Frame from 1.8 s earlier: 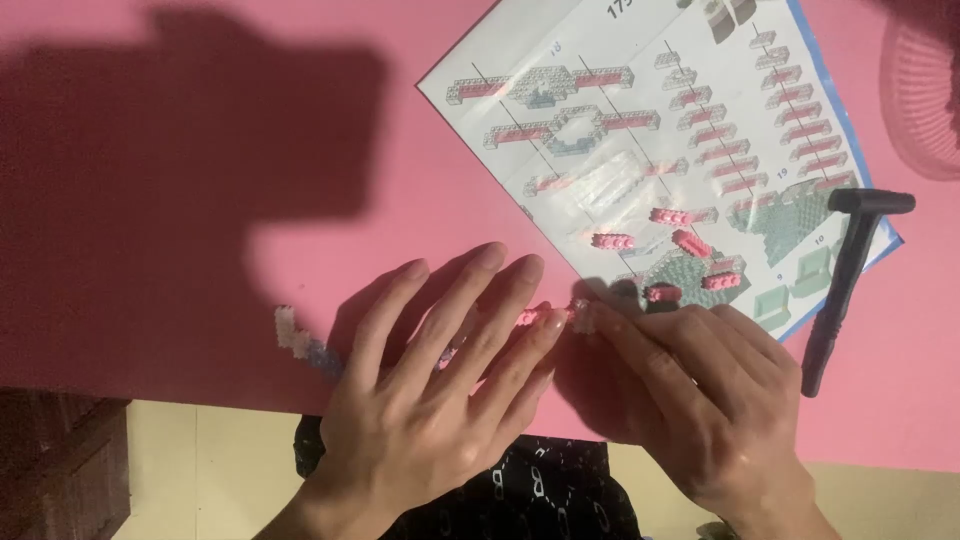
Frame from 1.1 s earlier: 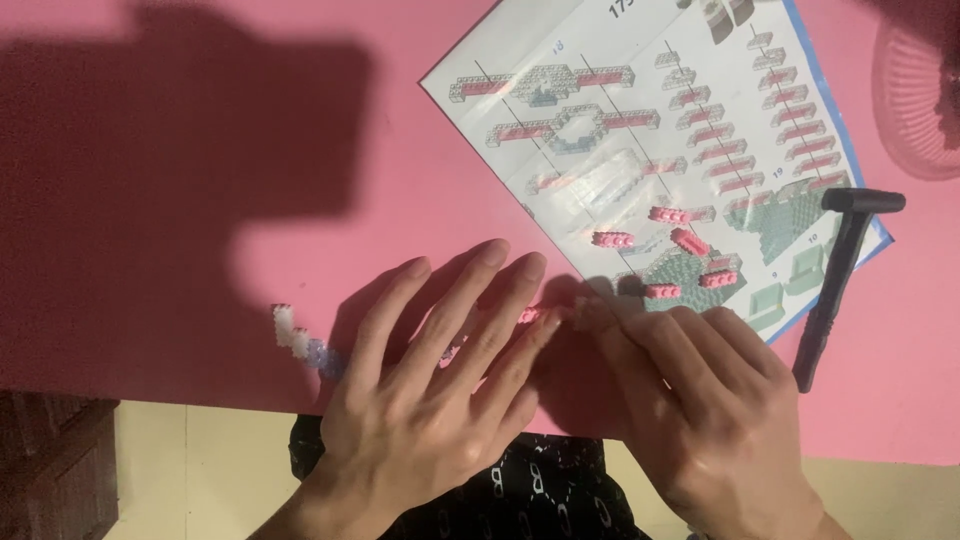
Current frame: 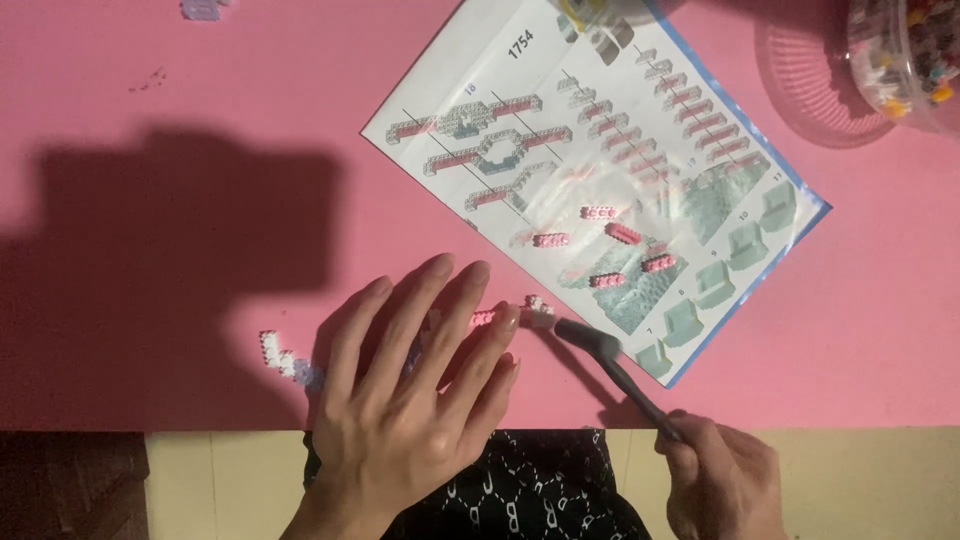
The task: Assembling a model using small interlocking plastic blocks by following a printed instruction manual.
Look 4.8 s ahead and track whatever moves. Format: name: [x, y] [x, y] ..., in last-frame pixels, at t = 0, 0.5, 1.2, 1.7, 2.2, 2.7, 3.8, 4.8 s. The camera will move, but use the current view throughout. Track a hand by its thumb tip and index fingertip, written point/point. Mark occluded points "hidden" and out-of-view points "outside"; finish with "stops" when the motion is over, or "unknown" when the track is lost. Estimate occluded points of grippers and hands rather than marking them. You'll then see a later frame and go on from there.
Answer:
small black hammer: [627, 384] [612, 391] [911, 279] [862, 231] [872, 234] stops
curved purple and white block assembly: [310, 376] [305, 380] [303, 382] [326, 391] [316, 288] [322, 257] [322, 229] [350, 337]
pink block strip with white end: [495, 316] [494, 320] [500, 315] [473, 318] [449, 325] [444, 326] [450, 294] [484, 293]
left hand: [504, 358]/[501, 316] [503, 363]/[491, 336] [505, 373]/[500, 348] [416, 356]/[371, 345] [338, 307]/[363, 273] [418, 302]/[346, 233] [407, 318]/[354, 208] [403, 312]/[355, 332]
right hand: [672, 435]/[670, 426] [659, 427]/[662, 424] [878, 385]/[813, 393] [876, 317]/[867, 321] [873, 308]/[900, 302] [804, 289]/[830, 293] [522, 384]/[552, 387] [547, 401]/[558, 389]

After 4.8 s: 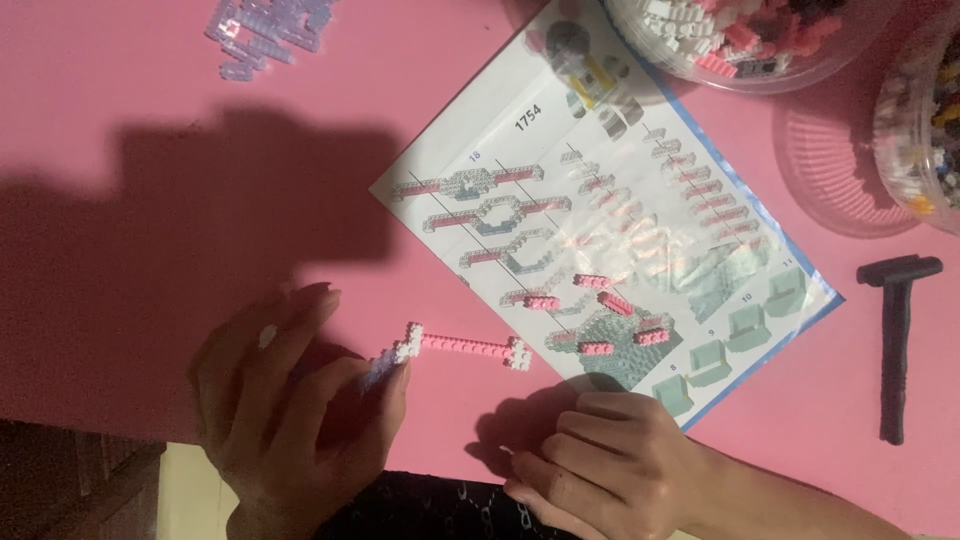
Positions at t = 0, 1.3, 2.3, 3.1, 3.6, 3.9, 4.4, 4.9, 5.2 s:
curved purple and white block assembly: [338, 378] [362, 395] [350, 373] [341, 354] [336, 362] [327, 362] [325, 368] [332, 362] [327, 360]
pink block strip with white end: [473, 348] [470, 353] [479, 388] [502, 413] [499, 420] [497, 416] [493, 423] [493, 424] [487, 428]
left hand: [392, 357]/[343, 374] [422, 379]/[375, 344] [450, 393]/[431, 357] [413, 422]/[420, 447] [392, 434]/[411, 436] [381, 433]/[409, 419] [398, 460]/[418, 413] [382, 468]/[417, 419] [377, 469]/[410, 431]
right hand: [518, 467]/[530, 456] [518, 382]/[531, 333] [501, 396]/[528, 380] [511, 435]/[548, 436] [529, 429]/[530, 431] [528, 439]/[555, 411] [523, 431]/[510, 416] [531, 417]/[501, 395] [535, 418]/[539, 407]

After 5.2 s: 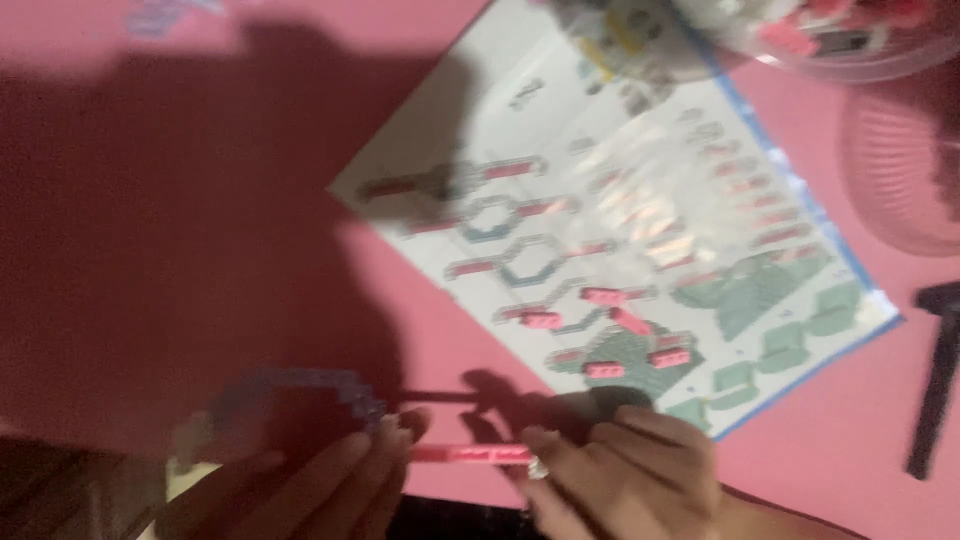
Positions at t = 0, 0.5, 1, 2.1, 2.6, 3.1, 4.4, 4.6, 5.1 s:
curved purple and white block assembly: [300, 378] [302, 401] [316, 368] [319, 406] [313, 400] [327, 407] [343, 459] [347, 447] [354, 451]
pink block strip with white end: [477, 453] [487, 457] [487, 468] [521, 444] [527, 450] [522, 452] [509, 462] [490, 459] [477, 445]
left hand: [362, 483]/[396, 447] [398, 460]/[407, 461] [399, 442]/[406, 443] [436, 443]/[408, 426] [452, 457]/[417, 436] [444, 428]/[420, 392] [453, 493]/[445, 458] [443, 480]/[441, 437] [447, 455]/[442, 427]
right hand: [528, 452]/[532, 446] [505, 455]/[500, 461] [512, 493]/[544, 446] [583, 450]/[587, 444] [545, 483]/[578, 441] [538, 466]/[569, 444] [506, 472]/[509, 448] [479, 452]/[488, 452] [469, 427]/[473, 435]

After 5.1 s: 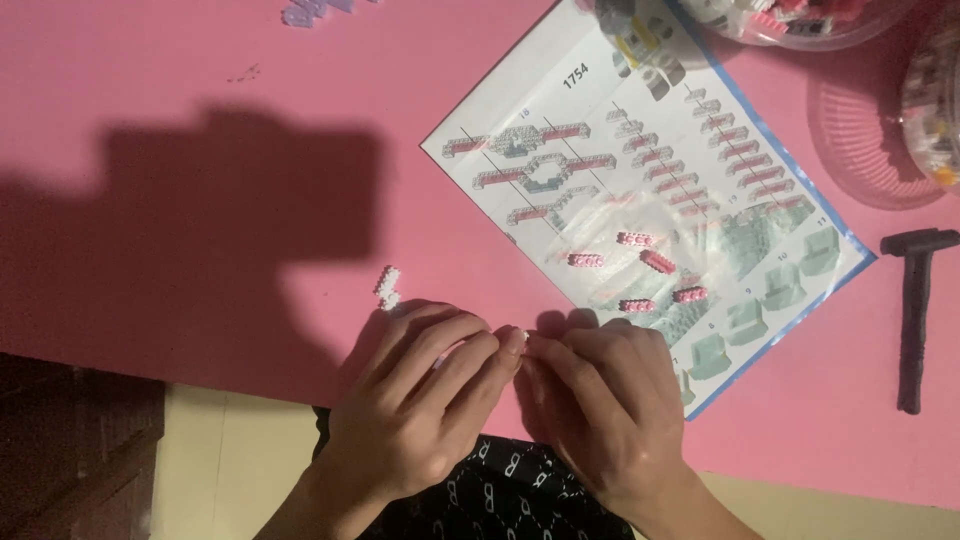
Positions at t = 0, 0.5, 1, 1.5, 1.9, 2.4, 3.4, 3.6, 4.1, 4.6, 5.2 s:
curved purple and white block assembly: [432, 357] [425, 350] [430, 357] [431, 343] [443, 322] stops
pink block strip with white end: [538, 351] [524, 341] [530, 346] [538, 351] [566, 400] [571, 421] [669, 385] [659, 371] [639, 371] stops
small pink brick: hidden hidden hidden hidden hidden [541, 423] outside outside hidden hidden hidden
left hand: [514, 358]/[509, 332] [508, 353]/[506, 325] [498, 353]/[502, 324] [492, 365]/[486, 357] [530, 416]/[524, 334] [542, 439]/[538, 405] outside outside outside outside outside
right hand: [526, 344]/[539, 335] [531, 334]/[540, 332] [538, 341]/[546, 326] [542, 350]/[554, 344] [554, 404]/[596, 370] [570, 425]/[600, 394] [667, 374]/[696, 364] [654, 364]/[682, 358] [630, 358]/[661, 360] stops

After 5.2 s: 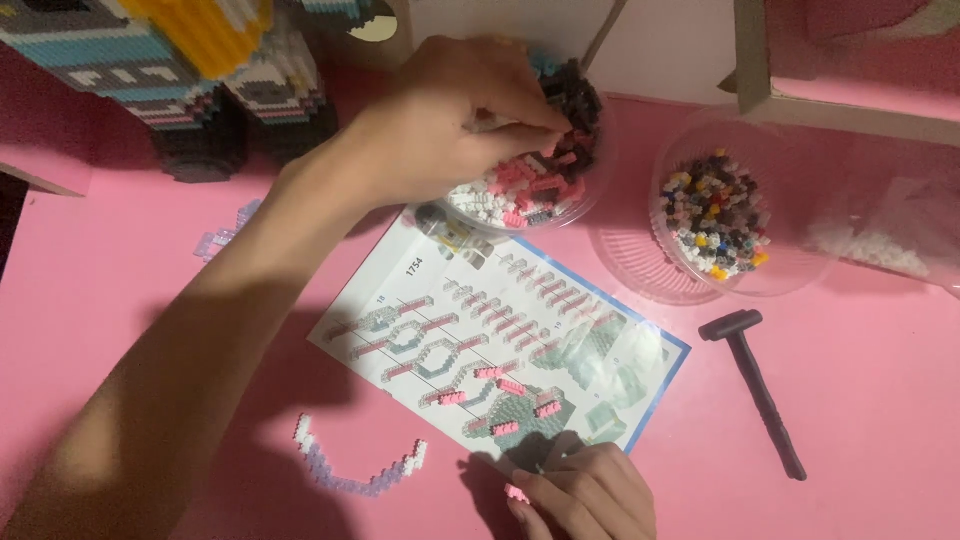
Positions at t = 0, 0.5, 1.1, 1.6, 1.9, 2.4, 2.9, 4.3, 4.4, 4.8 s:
pink block strip with white end: [516, 492] [515, 491] [518, 495] [518, 494] [517, 493] [560, 480] [564, 477] [166, 465] [170, 463] [178, 463]
left hand: [548, 143]/[550, 130] [541, 118]/[540, 114] [550, 151]/[546, 129] [549, 143]/[535, 127] [548, 150]/[524, 131] [486, 439]/[473, 420] [440, 462]/[421, 441] [218, 449]/[228, 429] [218, 439]/[229, 422] [161, 451]/[173, 434]
right hand: [508, 484]/[525, 476] [506, 485]/[523, 475] [506, 484]/[524, 471] [506, 484]/[523, 473] [504, 482]/[523, 471] [549, 468]/[561, 462] [562, 469]/[571, 464] [554, 159]/[532, 150] [528, 171]/[516, 155] [516, 189]/[511, 163]

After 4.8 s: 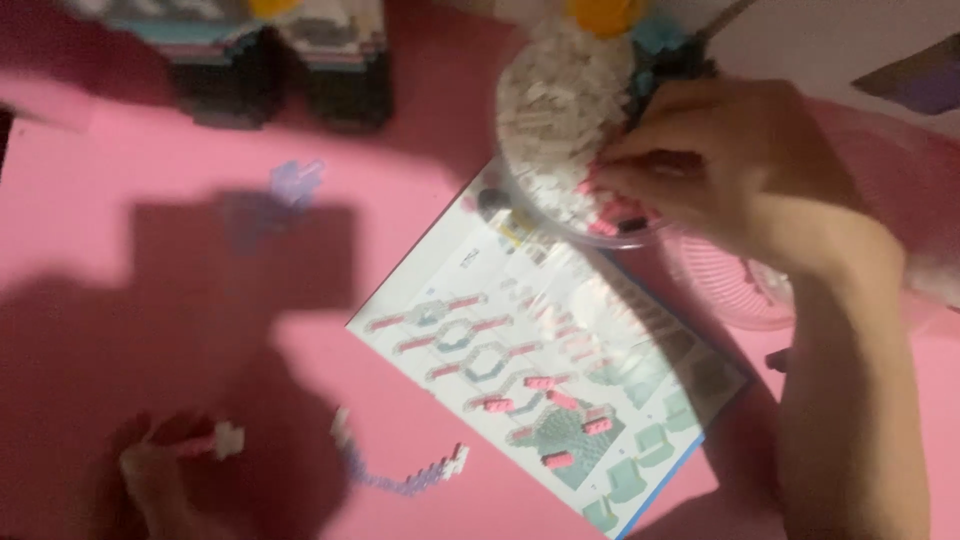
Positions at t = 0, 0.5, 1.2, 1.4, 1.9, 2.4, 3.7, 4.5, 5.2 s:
pink block strip with white end: [201, 444] [264, 497] [452, 501] [473, 519] [482, 525] outside [482, 539] [469, 524] outside
small pink brick: [597, 177] [711, 189] [522, 456] [505, 496] [503, 511] [510, 528] [494, 530] [468, 522] outside
left hand: [183, 432]/[193, 411] [215, 468]/[230, 485] [440, 515]/[470, 477] [455, 535]/[482, 508] outside/[495, 523] outside outside outside/[474, 523] outside/[460, 529]
right hand: [612, 186]/[610, 152] [664, 162]/[655, 145] [539, 466]/[523, 447] [523, 494]/[509, 485] [514, 505]/[506, 494] [524, 515]/[516, 509] [509, 529]/[501, 519] [479, 532]/[475, 517] outside/[472, 518]

